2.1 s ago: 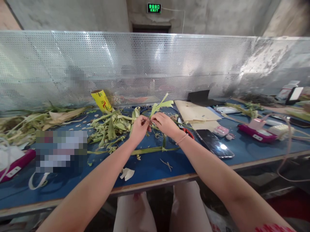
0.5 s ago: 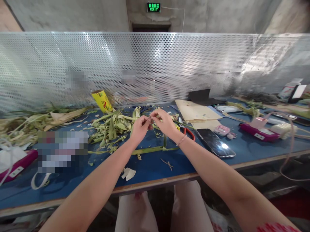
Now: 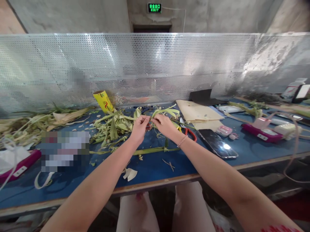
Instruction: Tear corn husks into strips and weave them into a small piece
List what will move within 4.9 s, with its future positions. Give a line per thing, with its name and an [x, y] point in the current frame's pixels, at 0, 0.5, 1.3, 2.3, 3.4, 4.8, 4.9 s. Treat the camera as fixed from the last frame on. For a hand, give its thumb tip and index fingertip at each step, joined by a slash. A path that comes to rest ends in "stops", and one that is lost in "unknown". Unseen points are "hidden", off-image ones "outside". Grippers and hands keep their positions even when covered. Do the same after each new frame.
woven bunch of corn husk strips: [152, 119] [151, 121] [148, 120] [145, 122] [144, 123] [151, 124] [151, 124]
left hand: [150, 117]/[149, 119] [150, 120]/[148, 122] [145, 118]/[144, 121] [138, 115]/[138, 119] [140, 116]/[140, 120] [154, 123]/[153, 125] [153, 123]/[153, 125]
right hand: [153, 120]/[154, 123] [153, 122]/[150, 124] [151, 124]/[149, 125] [148, 126]/[148, 129] [149, 127]/[149, 129] [154, 121]/[152, 120] [154, 120]/[153, 120]

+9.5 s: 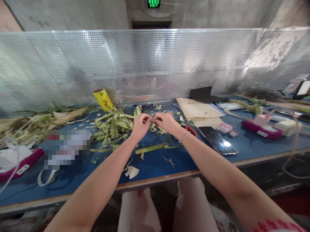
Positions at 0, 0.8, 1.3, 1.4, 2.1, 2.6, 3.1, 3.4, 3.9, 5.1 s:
left hand: [151, 119]/[152, 120] [151, 120]/[150, 122] [149, 117]/[148, 120] [150, 117]/[149, 120] [153, 117]/[151, 119] [153, 117]/[151, 119] [151, 116]/[149, 118] [151, 117]/[150, 119] [146, 115]/[145, 117] [147, 119]/[147, 122]
right hand: [153, 121]/[155, 124] [151, 122]/[157, 126] [151, 120]/[154, 125] [152, 120]/[154, 124] [153, 120]/[153, 123] [152, 120]/[156, 123] [152, 120]/[152, 121] [155, 120]/[153, 121] [156, 123]/[155, 124] [151, 130]/[156, 134]

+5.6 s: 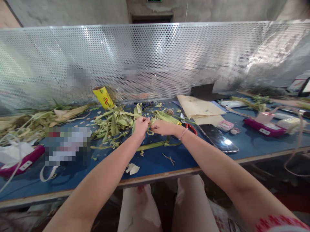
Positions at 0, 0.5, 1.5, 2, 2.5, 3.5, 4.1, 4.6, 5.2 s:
woven bunch of corn husk strips: [150, 124] [153, 119] [150, 111] [145, 113] [139, 114] [139, 106] stops
scissors with red and yellow handles: [185, 127] [185, 127] [181, 132] [183, 128] [191, 111] [161, 116] stops
right hand: [153, 130]/[158, 132] [156, 123]/[161, 126] [178, 127]/[178, 128] [185, 129]/[185, 123] [194, 111]/[192, 107] [163, 122]/[161, 111] [163, 123]/[161, 110] stops

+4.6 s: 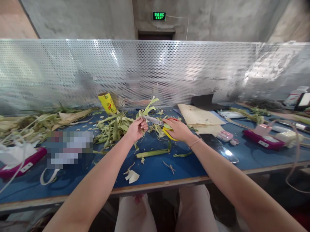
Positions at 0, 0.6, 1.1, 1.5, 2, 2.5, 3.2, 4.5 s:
right hand: [166, 129]/[162, 119] [167, 128]/[163, 119] [167, 127]/[164, 119] [166, 130]/[163, 121] [166, 129]/[163, 121] [166, 130]/[163, 121] [165, 131]/[160, 125] [164, 131]/[159, 126]

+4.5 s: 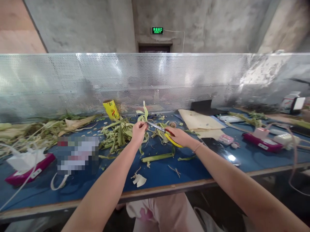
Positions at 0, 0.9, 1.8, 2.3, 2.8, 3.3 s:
woven bunch of corn husk strips: [144, 119] [144, 119] [143, 119] [151, 120] [158, 120] [162, 124]
scissors with red and yellow handles: [165, 131] [165, 132] [168, 130] [174, 134] [189, 135] [189, 135]
left hand: [147, 124]/[147, 125] [147, 126]/[148, 127] [142, 120]/[143, 124] [152, 123]/[150, 125] [160, 127]/[157, 128] [159, 125]/[157, 123]
right hand: [168, 135]/[163, 130] [167, 136]/[163, 131] [173, 134]/[169, 128] [173, 132]/[169, 130] [159, 120]/[159, 121] [166, 119]/[166, 120]

